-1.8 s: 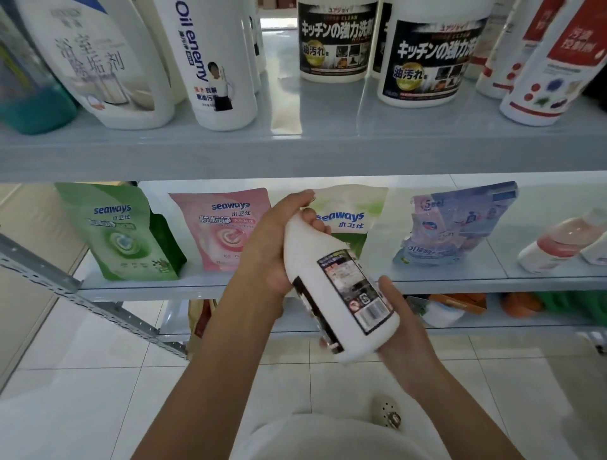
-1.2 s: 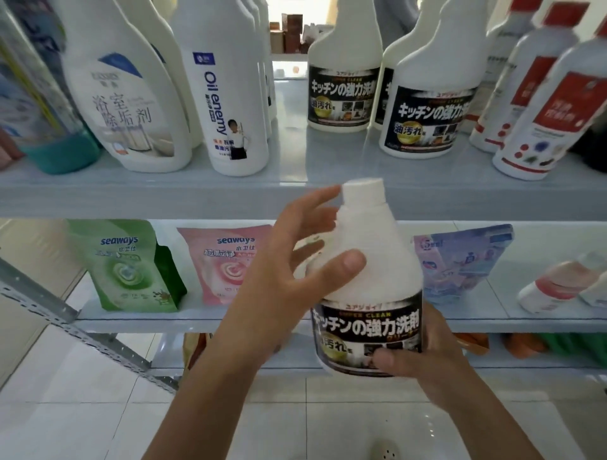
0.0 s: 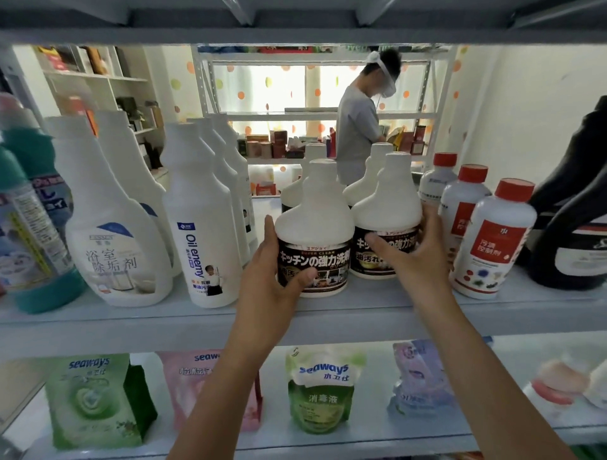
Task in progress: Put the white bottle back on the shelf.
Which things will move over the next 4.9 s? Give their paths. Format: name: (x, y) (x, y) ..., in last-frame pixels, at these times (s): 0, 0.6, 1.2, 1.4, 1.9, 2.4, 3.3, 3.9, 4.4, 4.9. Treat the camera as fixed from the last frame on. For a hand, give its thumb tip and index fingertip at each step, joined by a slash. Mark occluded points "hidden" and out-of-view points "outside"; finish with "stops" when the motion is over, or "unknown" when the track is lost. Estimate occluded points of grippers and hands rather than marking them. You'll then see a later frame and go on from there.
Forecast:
white kitchen cleaner bottle with black label: (387, 226) (427, 285) (372, 446) (359, 458) outside outside (412, 455) (411, 337) (398, 254) (393, 239)
left hand: (315, 268)/(277, 211) (364, 341)/(333, 284) outside/(333, 406) outside/(329, 433) (352, 445)/(371, 445) outside/(406, 451) outside/(382, 407) (381, 386)/(354, 307) (336, 267)/(280, 203) (336, 276)/(288, 238)
right hand: (365, 235)/(408, 195) (391, 314)/(460, 254) (433, 367)/(430, 388) (414, 363)/(427, 393) (411, 339)/(439, 381) (388, 394)/(418, 386) (429, 338)/(450, 366) (402, 435)/(401, 349) (405, 297)/(411, 245) (361, 275)/(427, 204)

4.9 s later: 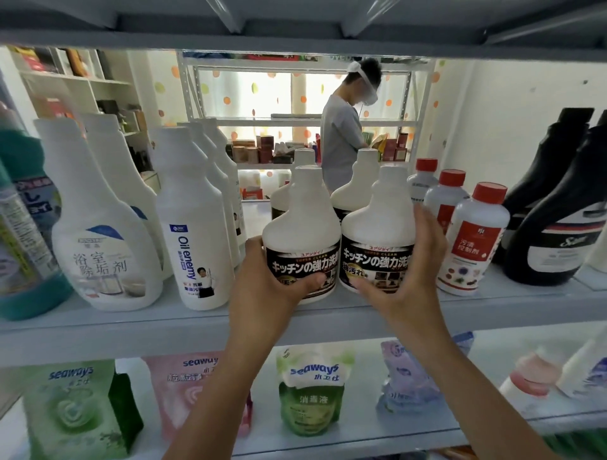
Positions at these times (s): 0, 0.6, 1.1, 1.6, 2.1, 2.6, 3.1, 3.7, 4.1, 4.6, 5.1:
white kitchen cleaner bottle with black label: (303, 242) (261, 277) (218, 291) (215, 285) (217, 277) (258, 272) (304, 236) stops
white kitchen cleaner bottle with black label: (284, 194) (284, 194) (297, 214) (294, 226) (287, 238) (386, 291) (418, 351) (355, 413) outside outside outside
left hand: (326, 275)/(279, 239) (304, 315)/(225, 274) (269, 326)/(186, 298) (265, 325)/(182, 291) (268, 319)/(187, 284) (300, 318)/(234, 271) (318, 264)/(278, 218) (354, 424)/(337, 389) (307, 458)/outside outside/(284, 429) (307, 450)/outside
right hand: (350, 274)/(410, 206) (328, 242)/(349, 190) (287, 187)/(286, 139) (266, 199)/(285, 149) (258, 239)/(294, 194) (374, 311)/(405, 247) (441, 387)/(426, 297) (358, 420)/(358, 364) (339, 394)/(311, 393) (328, 400)/(315, 405) (372, 357)/(376, 387)

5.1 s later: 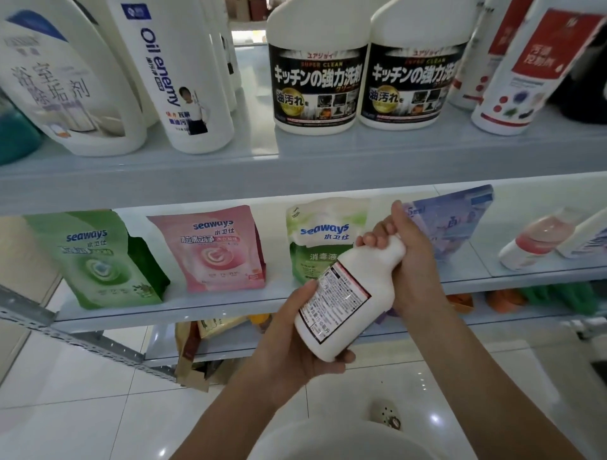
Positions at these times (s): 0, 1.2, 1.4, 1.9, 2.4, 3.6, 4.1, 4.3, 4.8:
white kitchen cleaner bottle with black label: (347, 299) (393, 289) (398, 289) (389, 272) (400, 277) (377, 267) (395, 250) (409, 220) (376, 34)
left hand: (321, 284)/(356, 304) (399, 347)/(354, 249) (389, 317)/(391, 273) (370, 268)/(351, 247) (396, 339)/(364, 253) (371, 319)/(351, 242) (371, 292)/(380, 260) (394, 262)/(363, 209) (388, 206)/(338, 117)
right hand: (391, 204)/(392, 233) (412, 212)/(429, 233) (405, 213)/(425, 232) (445, 191)/(450, 223) (429, 188)/(459, 215) (395, 196)/(401, 218) (402, 220)/(361, 192) (428, 208)/(393, 181) (400, 95)/(404, 6)

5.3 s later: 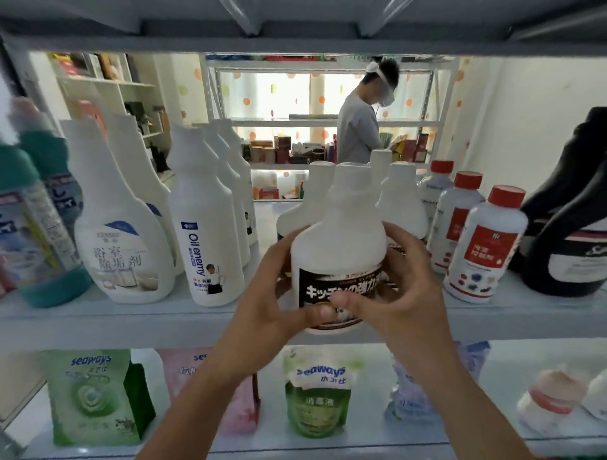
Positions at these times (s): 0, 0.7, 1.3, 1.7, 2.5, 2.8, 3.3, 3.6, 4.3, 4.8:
white kitchen cleaner bottle with black label: (402, 209) (402, 209) (387, 236) (361, 244) (307, 249) (307, 249) (309, 250) (320, 252) (403, 235) (411, 229)
white kitchen cleaner bottle with black label: (339, 256) (327, 248) (313, 228) (297, 213) stops
white kitchen cleaner bottle with black label: (379, 173) (379, 173) (379, 173) (379, 173) (370, 209) (375, 214) (389, 241) (454, 283) (460, 360) (460, 372)
left hand: (338, 312)/(312, 236) (318, 277)/(294, 228) (296, 255)/(284, 212) (329, 261)/(307, 224) (319, 269)/(279, 216) (317, 268)/(278, 217) (319, 269)/(278, 217) (330, 272)/(285, 222) (406, 252)/(362, 207) (404, 260)/(370, 212)
right hand: (328, 306)/(372, 231) (376, 267)/(436, 215) (373, 267)/(413, 218) (348, 286)/(389, 231) (357, 171)/(397, 146) (364, 184)/(392, 163) (369, 231)/(394, 214) (449, 272)/(461, 255) (454, 338)/(448, 321) (456, 339)/(447, 325)

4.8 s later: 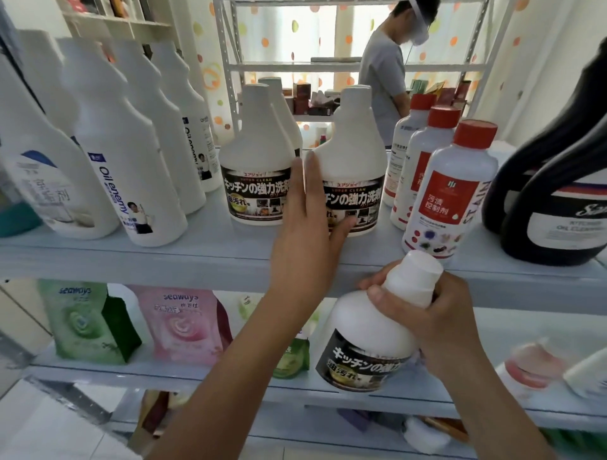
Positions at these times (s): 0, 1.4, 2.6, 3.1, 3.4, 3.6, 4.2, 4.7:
white kitchen cleaner bottle with black label: (349, 171) (279, 232) stops
white kitchen cleaner bottle with black label: (375, 332) (205, 439) (259, 413) outside (259, 435) (269, 420) (279, 385) (313, 416)
left hand: (352, 210)/(314, 152) (228, 360)/(250, 379) outside/(271, 346) outside/(289, 415) unknown
right hand: (370, 297)/(371, 282) (248, 341)/(263, 361) (304, 297)/(317, 315) (257, 323)/(286, 333) unknown

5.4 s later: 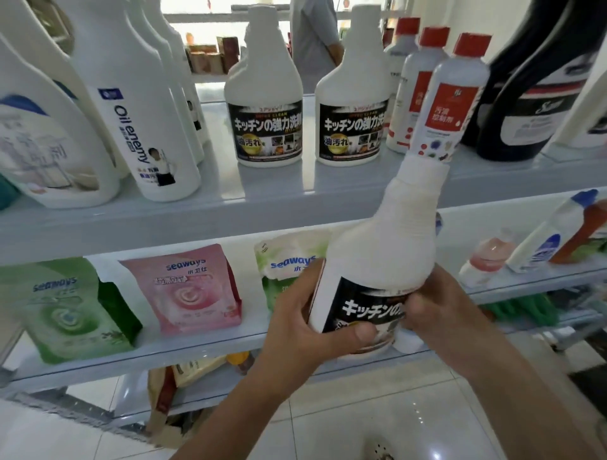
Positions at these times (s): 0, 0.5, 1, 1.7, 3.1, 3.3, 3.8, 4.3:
white kitchen cleaner bottle with black label: (265, 100) (265, 100) (265, 100) (268, 112) stops
white kitchen cleaner bottle with black label: (377, 270) (349, 126) (361, 119) (353, 108) (340, 103) stops
white bottle with red cap and red label: (450, 104) (450, 104) (450, 104) (450, 104) (446, 121) (440, 124) (462, 226) (466, 301)
left hand: (383, 325)/(362, 262) (327, 173)/(307, 123) (346, 152)/(341, 117) (277, 95)/(227, 68) (351, 194)/(321, 183) (349, 195)/(320, 186) (481, 140)/(479, 145) (448, 241)/(463, 250)
right hand: (393, 295)/(360, 243) (333, 193)/(358, 120) (343, 169)/(375, 108) (339, 148)/(365, 97) (403, 147)/(450, 114) (405, 156)/(439, 129) (531, 208)/(425, 234) (496, 301)/(452, 314)

